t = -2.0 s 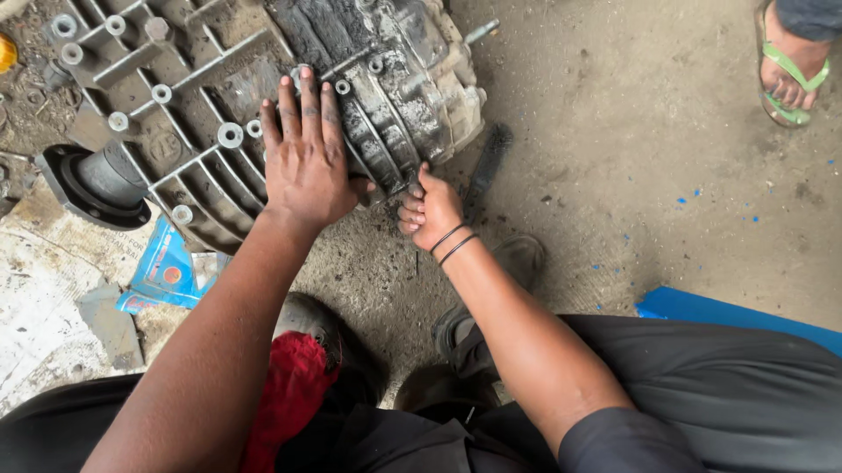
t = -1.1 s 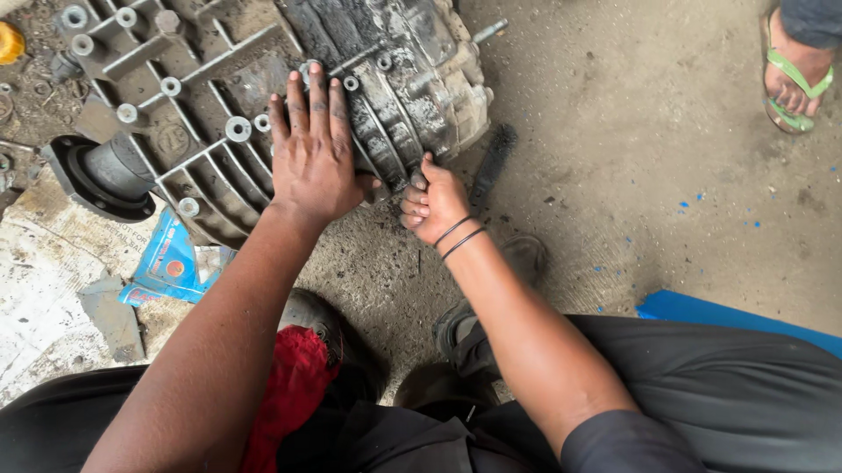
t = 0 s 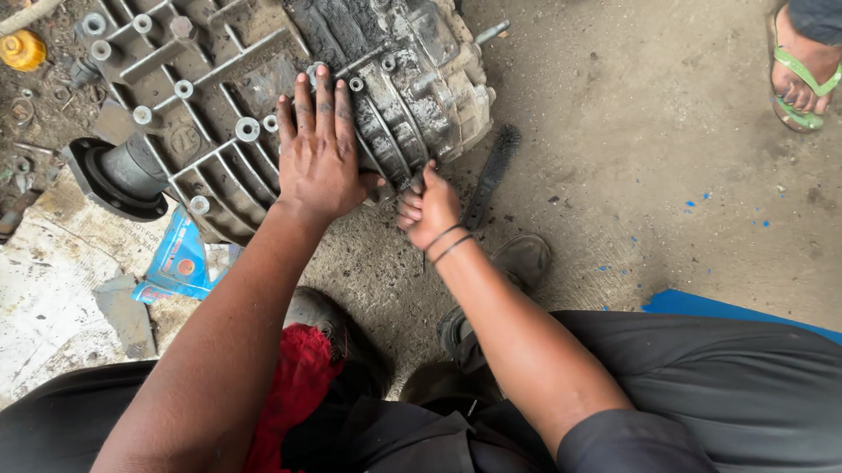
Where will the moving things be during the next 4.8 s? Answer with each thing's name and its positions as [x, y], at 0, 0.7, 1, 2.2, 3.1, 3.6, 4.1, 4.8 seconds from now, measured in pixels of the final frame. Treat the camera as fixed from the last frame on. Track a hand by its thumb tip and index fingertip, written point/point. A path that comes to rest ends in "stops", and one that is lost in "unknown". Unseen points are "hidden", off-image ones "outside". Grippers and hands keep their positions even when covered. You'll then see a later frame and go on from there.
right hand: [431, 162]/[420, 188] [431, 154]/[421, 184] [435, 159]/[439, 188] [434, 165]/[428, 194] [437, 163]/[445, 191] [433, 158]/[437, 189] [437, 164]/[420, 188] [430, 162]/[423, 189]

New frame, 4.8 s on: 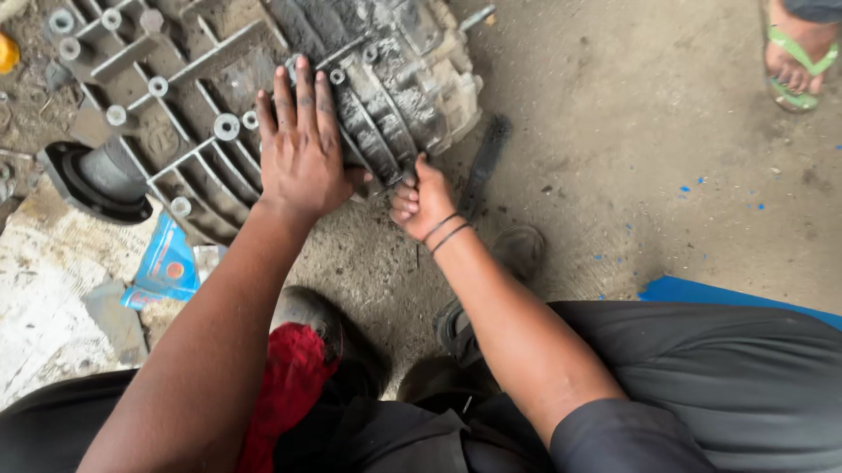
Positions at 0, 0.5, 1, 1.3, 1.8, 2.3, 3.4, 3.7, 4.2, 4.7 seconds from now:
right hand: [420, 152]/[413, 180] [422, 157]/[412, 183] [424, 151]/[436, 181] [417, 153]/[406, 181] [422, 153]/[425, 181] [426, 156]/[432, 182] [425, 152]/[428, 182] [424, 150]/[424, 181] [420, 155]/[421, 182] [422, 153]/[411, 179]

